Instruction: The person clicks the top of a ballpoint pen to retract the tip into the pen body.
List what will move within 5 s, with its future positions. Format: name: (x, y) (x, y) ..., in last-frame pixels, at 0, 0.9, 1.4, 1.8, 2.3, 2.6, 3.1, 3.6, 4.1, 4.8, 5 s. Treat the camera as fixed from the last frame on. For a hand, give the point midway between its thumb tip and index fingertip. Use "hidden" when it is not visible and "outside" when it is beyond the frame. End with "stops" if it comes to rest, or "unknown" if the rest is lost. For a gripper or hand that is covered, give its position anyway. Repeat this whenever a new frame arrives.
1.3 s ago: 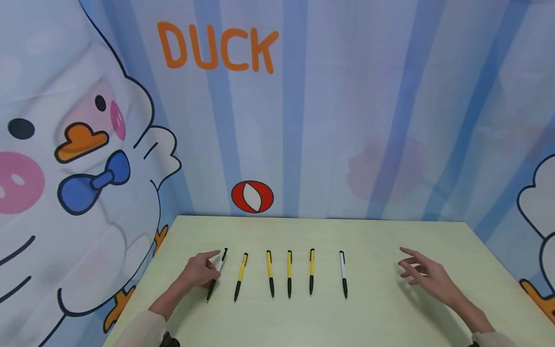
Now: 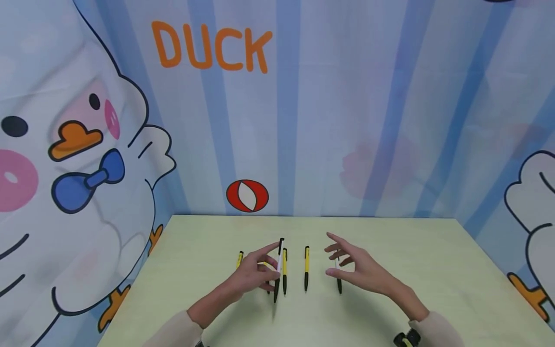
white ballpoint pen: (278, 270) (295, 267) (298, 266) (299, 270) (302, 271) (303, 270) (291, 269) (261, 266) (229, 266) (212, 272) (211, 273)
left hand: (280, 251) (294, 247) (296, 248) (298, 252) (300, 252) (301, 253) (292, 253) (263, 250) (233, 250) (219, 258) (218, 260)
right hand: (321, 244) (299, 247) (297, 250) (298, 255) (298, 255) (300, 255) (308, 250) (333, 246) (349, 246) (370, 252) (374, 250)

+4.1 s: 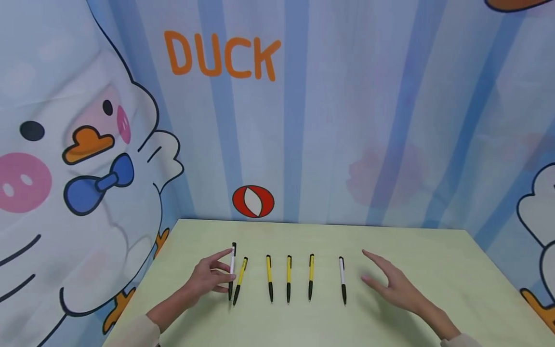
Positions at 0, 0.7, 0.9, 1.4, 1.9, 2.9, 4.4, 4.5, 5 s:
white ballpoint pen: (232, 272) (217, 277) (215, 278) (213, 279) (211, 280) hidden (210, 280) stops
yellow ballpoint pen: (240, 280) (240, 280) (240, 280) (240, 280) (240, 280) (236, 282) (265, 273) (271, 274) (290, 275)
left hand: (237, 256) (223, 263) (222, 265) (222, 265) (223, 259) (246, 264) (274, 250) (279, 252) (294, 253)
right hand: (355, 256) (376, 262) (380, 260) (386, 255) (386, 259) (379, 261) (364, 255) (360, 255) (336, 249)

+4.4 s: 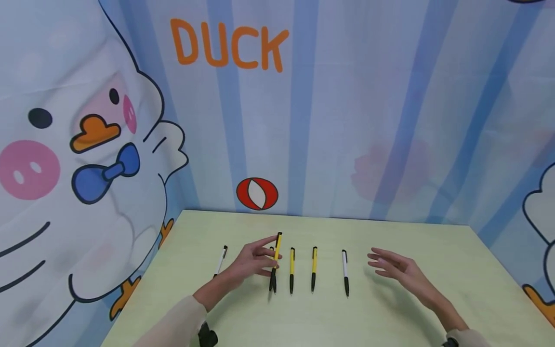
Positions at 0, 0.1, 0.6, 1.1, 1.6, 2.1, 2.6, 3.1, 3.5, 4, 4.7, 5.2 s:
yellow ballpoint pen: (275, 262) (280, 263) (298, 265) (310, 271) (312, 273) (309, 271) (312, 270) (287, 270) (264, 268) (251, 273) stops
left hand: (277, 242) (282, 244) (297, 245) (309, 249) (311, 251) (309, 248) (309, 248) (286, 249) (265, 251) (253, 257) (249, 256) (254, 250)
right hand: (367, 249) (364, 249) (340, 242) (316, 246) (311, 253) (306, 253) (311, 249) (327, 250) (349, 250) (360, 252) (366, 258) (369, 258)

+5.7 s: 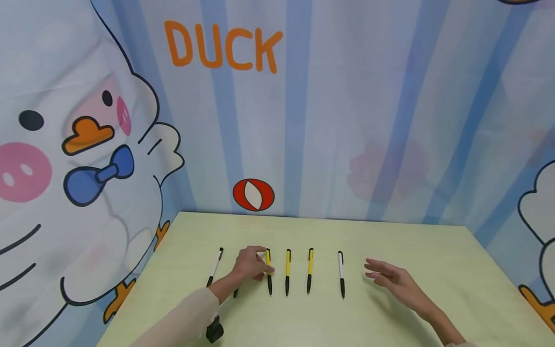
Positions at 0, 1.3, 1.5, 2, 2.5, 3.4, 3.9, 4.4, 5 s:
yellow ballpoint pen: (269, 272) (273, 273) (282, 274) (298, 281) (310, 285) (306, 288) (306, 284) (279, 285) (265, 278)
left hand: (270, 253) (275, 255) (283, 253) (300, 259) (309, 264) (308, 266) (309, 260) (288, 259) (273, 257)
right hand: (362, 259) (352, 260) (349, 259) (333, 259) (311, 266) (306, 272) (315, 262) (332, 259) (344, 262)

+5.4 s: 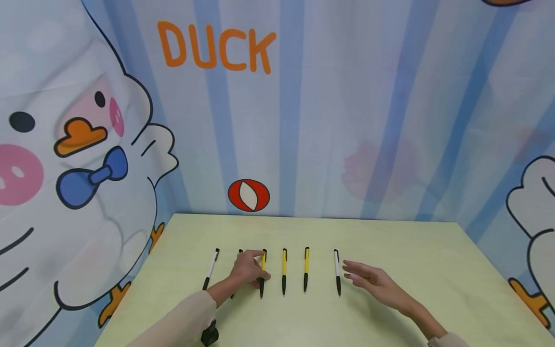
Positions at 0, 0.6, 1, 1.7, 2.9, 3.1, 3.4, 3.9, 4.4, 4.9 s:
yellow ballpoint pen: (284, 271) (284, 271) (288, 273) (283, 271) (297, 279) (299, 281) (302, 281) (307, 275) (302, 274) (290, 270)
left hand: (268, 258) (276, 250) (289, 253) (286, 254) (300, 259) (302, 260) (303, 259) (307, 254) (303, 255) (292, 252)
right hand: (342, 261) (343, 262) (342, 261) (339, 261) (309, 252) (306, 254) (302, 257) (304, 256) (311, 253) (329, 254)

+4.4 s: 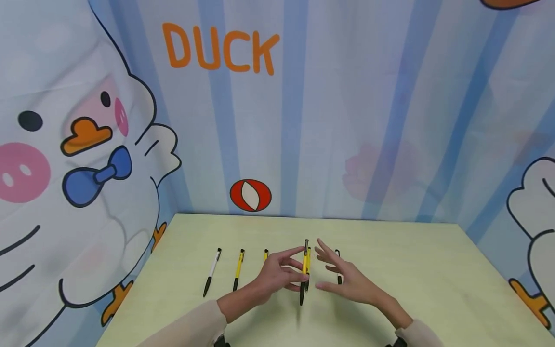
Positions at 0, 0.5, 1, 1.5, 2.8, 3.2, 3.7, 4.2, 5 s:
yellow ballpoint pen: (304, 273) (292, 269) (284, 264) (287, 270) (289, 286) stops
left hand: (304, 254) (293, 252) (286, 249) (289, 257) (310, 255) (311, 256) (314, 257) (308, 256) (310, 256)
right hand: (313, 253) (331, 254) (342, 257) (344, 261) (349, 263) (350, 264) (349, 264) (350, 259) (317, 255)

